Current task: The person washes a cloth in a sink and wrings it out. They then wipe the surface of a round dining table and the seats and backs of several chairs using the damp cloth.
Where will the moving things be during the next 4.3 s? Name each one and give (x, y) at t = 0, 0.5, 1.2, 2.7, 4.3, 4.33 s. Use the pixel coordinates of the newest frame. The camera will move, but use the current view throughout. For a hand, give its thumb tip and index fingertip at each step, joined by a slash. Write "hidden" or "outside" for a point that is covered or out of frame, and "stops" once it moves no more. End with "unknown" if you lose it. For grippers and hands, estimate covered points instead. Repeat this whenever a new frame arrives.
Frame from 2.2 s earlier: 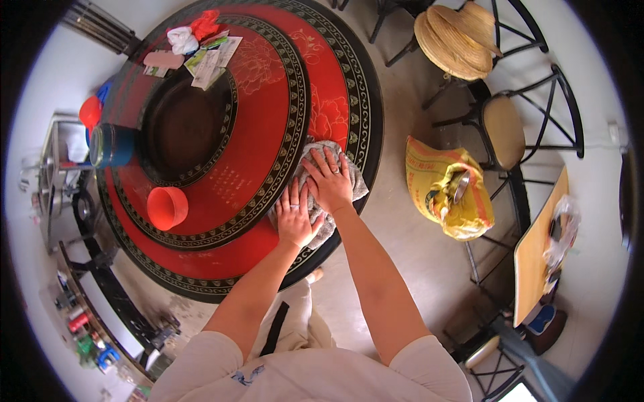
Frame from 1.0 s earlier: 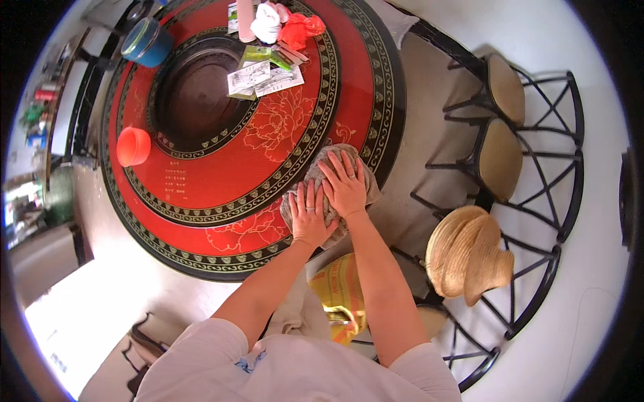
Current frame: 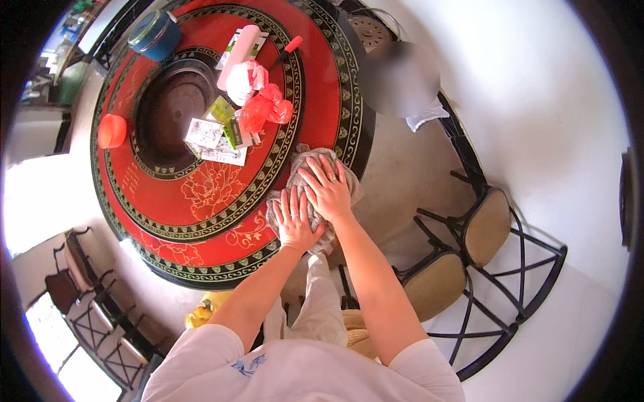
grey cloth: (314, 199) (331, 143) (336, 70) (265, 1) (271, 234) (271, 234)
left hand: (322, 225)/(301, 191) (347, 166)/(314, 141) (360, 89)/(323, 71) outside/(252, 4) (289, 232)/(257, 234) (287, 234)/(255, 235)
right hand: (307, 186)/(302, 170) (320, 131)/(309, 118) (325, 63)/(312, 54) (249, 3)/outside (284, 224)/(254, 216) (283, 226)/(252, 218)

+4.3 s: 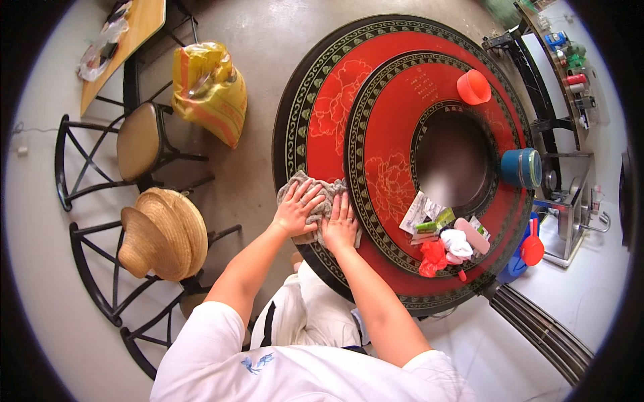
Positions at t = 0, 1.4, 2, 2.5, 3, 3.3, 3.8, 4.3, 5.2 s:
grey cloth: (318, 208) (372, 127) (404, 102) (396, 109) (368, 129) (411, 94) (428, 87) (465, 92) (459, 94)
orange plastic bowl: (473, 87) (473, 87) (473, 87) (473, 87) (473, 87) (473, 87) (483, 106) (443, 97) (443, 97)
left hand: (315, 225)/(323, 195) (355, 135)/(381, 116) (411, 105)/(425, 96) (399, 113)/(416, 108) (369, 130)/(388, 120) (420, 102)/(435, 97) (429, 111)/(445, 93) (461, 98)/(474, 88) (450, 94)/(465, 84)
right hand: (322, 219)/(339, 194) (360, 141)/(385, 126) (415, 109)/(428, 103) (401, 121)/(419, 116) (368, 140)/(389, 130) (426, 109)/(444, 110) (468, 100)/(496, 112) (444, 83)/(476, 99) (460, 99)/(467, 93)

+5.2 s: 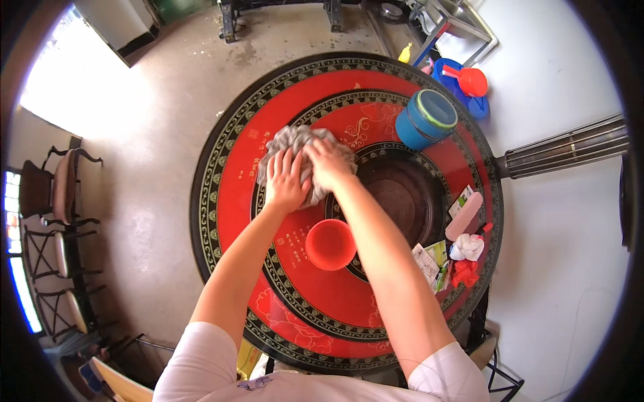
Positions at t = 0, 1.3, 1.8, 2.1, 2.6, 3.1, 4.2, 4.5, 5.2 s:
grey cloth: (306, 164) (388, 308) (393, 328) (415, 331) (456, 286) (473, 249) (435, 144) (434, 145) (464, 165)
left hand: (305, 180)/(296, 152) (385, 325)/(390, 306) (389, 344)/(397, 329) (406, 350)/(418, 332) (451, 304)/(452, 285) (473, 263)/(473, 244) (439, 157)/(433, 138) (442, 152)/(436, 136) (467, 243)/(453, 243)
right hand: (312, 164)/(304, 146) (388, 318)/(396, 302) (397, 336)/(401, 324) (422, 337)/(426, 325) (458, 284)/(463, 271) (475, 241)/(476, 228) (433, 140)/(428, 126) (435, 137)/(429, 123) (471, 201)/(461, 185)

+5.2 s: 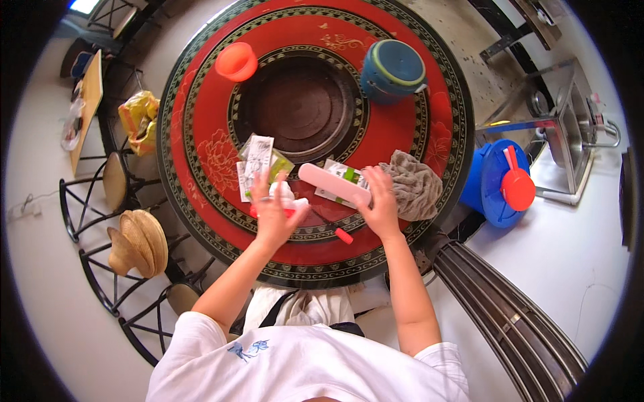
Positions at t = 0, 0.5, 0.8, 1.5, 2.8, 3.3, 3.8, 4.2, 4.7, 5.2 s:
grey cloth: (411, 186) (411, 186) (411, 186) (411, 186) (411, 186) (411, 186) (405, 184) (399, 178) (319, 204) (357, 159)
long pink case with leaflet: (334, 184) (330, 183) (322, 173) (266, 153) (213, 143) stops
crumpled white plastic bag: (286, 196) (266, 188) (259, 186) (245, 177) (182, 130) stops
stack of paper packets: (260, 167) (260, 167) (260, 167) (246, 152) (221, 123) stops
crumpled red plastic bag: (289, 213) (289, 213) (289, 213) (289, 213) (270, 209) (215, 181) (213, 188) stops
small red-handled tool: (343, 235) (343, 235) (343, 235) (343, 235) (336, 235) (247, 196) (232, 199) stops
left hand: (308, 208)/(290, 173) (280, 213)/(251, 181) (261, 198)/(242, 172) (245, 181)/(236, 166) (275, 220)/(279, 209) (224, 202)/(221, 182) (346, 212)/(361, 194) (388, 183)/(402, 164) (315, 225)/(306, 196) (353, 172)/(347, 144)
right hand: (361, 195)/(370, 170) (345, 200)/(349, 167) (338, 193)/(340, 170) (263, 173)/(274, 158) (338, 235)/(343, 224) (247, 194)/(256, 184) (419, 204)/(434, 192) (420, 189)/(426, 179) (318, 210)/(324, 186) (361, 158)/(371, 137)

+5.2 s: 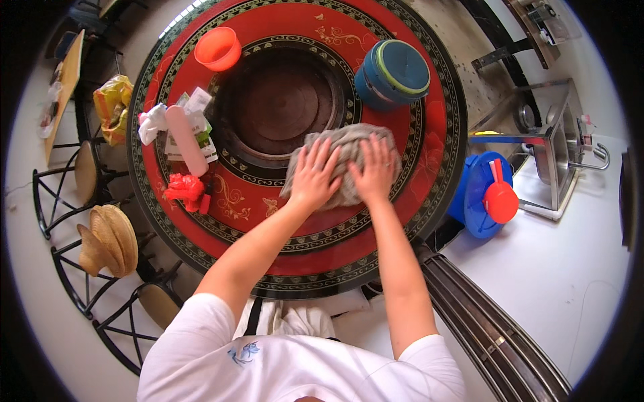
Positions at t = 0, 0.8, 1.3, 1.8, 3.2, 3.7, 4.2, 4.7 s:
grey cloth: (342, 166) (294, 267) (229, 245) (172, 193) (163, 93) (176, 64) (208, 33) (260, 6)
left hand: (337, 179)/(334, 149) (283, 283)/(290, 267) (228, 262)/(222, 241) (174, 201)/(162, 184) (161, 99)/(163, 79) (172, 69)/(181, 51) (202, 36)/(218, 22) (254, 4)/outside
right hand: (347, 165)/(359, 142) (302, 276)/(300, 260) (238, 271)/(231, 250) (176, 206)/(171, 187) (157, 101)/(168, 87) (168, 69)/(182, 58) (199, 35)/(216, 31) (251, 2)/(266, 7)

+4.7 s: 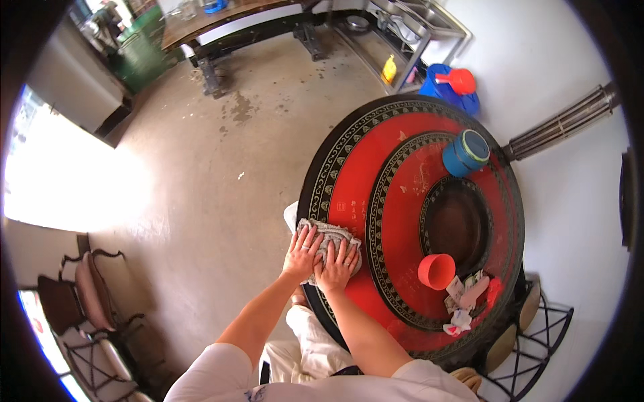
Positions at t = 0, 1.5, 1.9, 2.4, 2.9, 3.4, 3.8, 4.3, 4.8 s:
grey cloth: (328, 249) (394, 125) (414, 126) (437, 129) (471, 148) (463, 140) (408, 122) (340, 166) (318, 234)
left hand: (319, 256)/(321, 235) (390, 120)/(404, 119) (411, 121)/(424, 125) (435, 123)/(446, 132) (471, 144)/(478, 155) (463, 134)/(471, 146) (407, 114)/(415, 127) (343, 157)/(343, 172) (316, 222)/(320, 240)
right hand: (318, 259)/(331, 244) (386, 119)/(402, 128) (406, 120)/(419, 133) (432, 120)/(440, 135) (472, 139)/(474, 153) (462, 127)/(466, 140) (407, 111)/(410, 125) (342, 169)/(334, 186) (316, 239)/(314, 258)

